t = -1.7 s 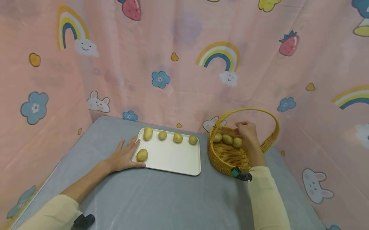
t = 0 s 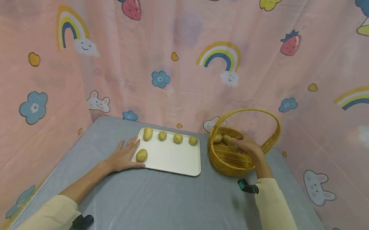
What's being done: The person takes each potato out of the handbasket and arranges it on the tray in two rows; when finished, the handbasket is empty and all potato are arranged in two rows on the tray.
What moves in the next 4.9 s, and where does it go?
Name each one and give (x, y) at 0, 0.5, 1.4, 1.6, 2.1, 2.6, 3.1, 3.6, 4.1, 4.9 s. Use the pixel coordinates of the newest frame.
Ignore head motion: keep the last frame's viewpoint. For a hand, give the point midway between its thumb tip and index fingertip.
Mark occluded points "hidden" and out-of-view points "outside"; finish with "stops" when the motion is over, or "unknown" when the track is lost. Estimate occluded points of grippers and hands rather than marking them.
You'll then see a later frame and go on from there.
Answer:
yellow potato: (233, 145) (212, 145) (160, 156) (158, 156) stops
right hand: (237, 144) (215, 142) (164, 153) (163, 153) (163, 152) (166, 156) (164, 156) (166, 156) (167, 152) (218, 133)

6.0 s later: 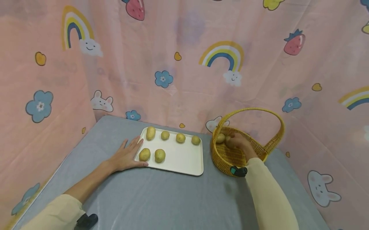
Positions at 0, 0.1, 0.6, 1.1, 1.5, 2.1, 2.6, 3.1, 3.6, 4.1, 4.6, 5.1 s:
yellow potato: (229, 142) (229, 143) (229, 145) (229, 141) (232, 144) (208, 152) (180, 154) (176, 158) (177, 158) stops
right hand: (233, 140) (233, 141) (233, 143) (234, 136) (238, 137) (211, 147) (186, 150) (181, 153) stops

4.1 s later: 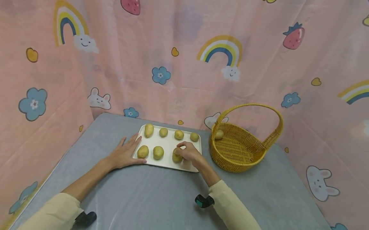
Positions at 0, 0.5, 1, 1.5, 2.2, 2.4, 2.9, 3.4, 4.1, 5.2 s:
yellow potato: (219, 134) (219, 134) (219, 134) (219, 134) (219, 134) (219, 134) (218, 134) (225, 141) (227, 138) hidden
right hand: (181, 149) (180, 149) (182, 148) (189, 145) (221, 124) (226, 122) (224, 129) (230, 138) (231, 137) unknown

